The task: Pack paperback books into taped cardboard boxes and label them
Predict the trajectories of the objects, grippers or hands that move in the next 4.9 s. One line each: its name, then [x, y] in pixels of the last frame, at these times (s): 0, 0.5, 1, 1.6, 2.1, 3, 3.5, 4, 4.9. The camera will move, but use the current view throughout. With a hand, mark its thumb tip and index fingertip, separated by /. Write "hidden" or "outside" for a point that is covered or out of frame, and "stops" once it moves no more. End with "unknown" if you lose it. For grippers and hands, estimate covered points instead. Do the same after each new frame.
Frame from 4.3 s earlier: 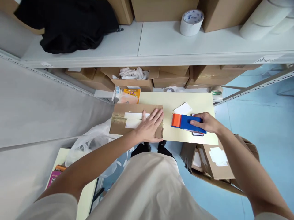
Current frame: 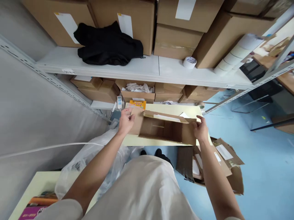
small cardboard box with white labels: [162, 128] [160, 128] [159, 129] [162, 123] [163, 122] [163, 120] [163, 121] [166, 124] [164, 125]
orange paperback with translucent sleeve: [137, 106] [137, 106] [137, 106] [137, 106] [137, 106] [136, 108] [130, 106] [117, 101] [179, 113]
right hand: [192, 123]/[195, 118] [181, 132]/[183, 132] [172, 141]/[176, 124] [170, 115]/[170, 110] [162, 135]/[162, 119] [147, 138]/[141, 130] [148, 139]/[141, 129] [147, 139]/[143, 126] [175, 133]/[186, 119]

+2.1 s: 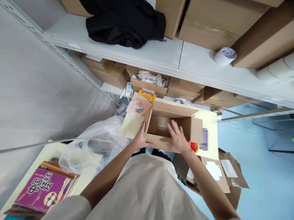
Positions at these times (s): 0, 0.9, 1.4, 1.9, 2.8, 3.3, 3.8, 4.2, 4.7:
orange paperback with translucent sleeve: [142, 105] [143, 100] [135, 98] [120, 95] [197, 134] [179, 132] [189, 148] stops
left hand: [152, 145]/[143, 122] [139, 110]/[134, 105] unknown
right hand: [164, 140]/[168, 123] [147, 139]/[143, 128] [148, 139]/[143, 128] [147, 140]/[145, 126] [179, 140]/[196, 128] [180, 139]/[198, 127] [202, 135]/[204, 127] [195, 131]/[189, 121] [183, 144]/[182, 130]

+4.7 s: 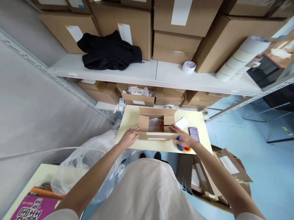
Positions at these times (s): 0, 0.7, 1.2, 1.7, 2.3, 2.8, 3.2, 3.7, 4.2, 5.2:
blue and orange tape dispenser: [183, 145] [183, 145] [183, 145] [183, 145] [183, 145] [182, 136] [171, 121] [161, 122] [161, 122] [166, 125]
left hand: [139, 136]/[142, 132] [139, 132]/[139, 123] [141, 129]/[137, 119] [143, 127]/[136, 117] [158, 137]/[155, 120] unknown
right hand: [173, 142]/[171, 130] [170, 121]/[178, 110] [171, 127]/[171, 119] [170, 126]/[171, 118] [172, 126]/[173, 119] [177, 140]/[179, 142] [177, 120]/[181, 127] [164, 118]/[170, 123] [164, 119]/[170, 125] [169, 121]/[177, 126]

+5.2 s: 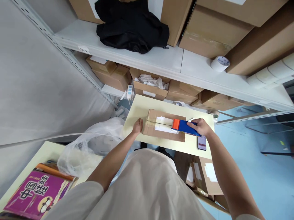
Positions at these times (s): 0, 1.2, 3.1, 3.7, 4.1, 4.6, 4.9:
small cardboard box with white labels: [164, 125] [162, 123] [159, 124] [159, 125] [159, 119] [158, 116] [163, 114]
blue and orange tape dispenser: [185, 127] [185, 129] [186, 140] stops
left hand: [144, 117]/[142, 114] [184, 140]/[179, 120] [137, 129]/[144, 123] [144, 118]/[144, 114] [145, 113]/[145, 114] [162, 119]/[162, 111] [172, 120]/[172, 108]
right hand: [187, 122]/[193, 129] [190, 124]/[196, 129] [168, 140]/[172, 128] [177, 124]/[176, 124] [174, 120]/[173, 121] [174, 126]/[173, 125] [182, 139]/[185, 138]

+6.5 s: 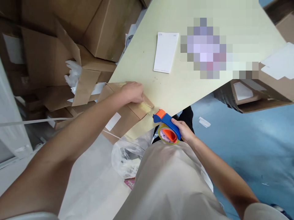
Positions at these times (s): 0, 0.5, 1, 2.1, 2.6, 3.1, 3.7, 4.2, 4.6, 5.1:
small cardboard box with white labels: [122, 112] hidden hidden [108, 116] [110, 117] [102, 113] [108, 112] [106, 108] [110, 107] [111, 105]
blue and orange tape dispenser: [167, 126] [162, 128] [159, 104] [174, 110] [168, 113] [149, 74] [168, 113] [138, 69] [166, 90] [171, 113]
right hand: [172, 119]/[169, 127] [164, 121]/[162, 128] [156, 93]/[151, 100] [177, 119]/[163, 103] [168, 122]/[161, 104] [149, 82]/[135, 69] [172, 123]/[161, 105] [138, 75]/[125, 64] [172, 100]/[154, 84] [173, 123]/[166, 103]

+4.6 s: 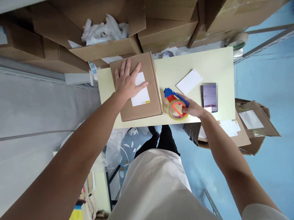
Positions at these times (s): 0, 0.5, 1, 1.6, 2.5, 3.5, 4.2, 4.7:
small cardboard box with white labels: [136, 87] [136, 85] [132, 84] [133, 83] [134, 92] [139, 96] [145, 99] [145, 95]
blue and orange tape dispenser: [176, 104] [168, 122] [172, 81] [165, 121] outside outside stops
left hand: [147, 86]/[141, 63] [143, 81]/[134, 63] [151, 90]/[142, 65] [152, 90]/[143, 64] [131, 101]/[112, 85] [123, 122]/[119, 109] [115, 104]/[117, 105] [117, 100]/[116, 99]
right hand: [182, 112]/[175, 95] [171, 129]/[172, 112] [174, 84]/[170, 72] [168, 126]/[158, 114] unknown

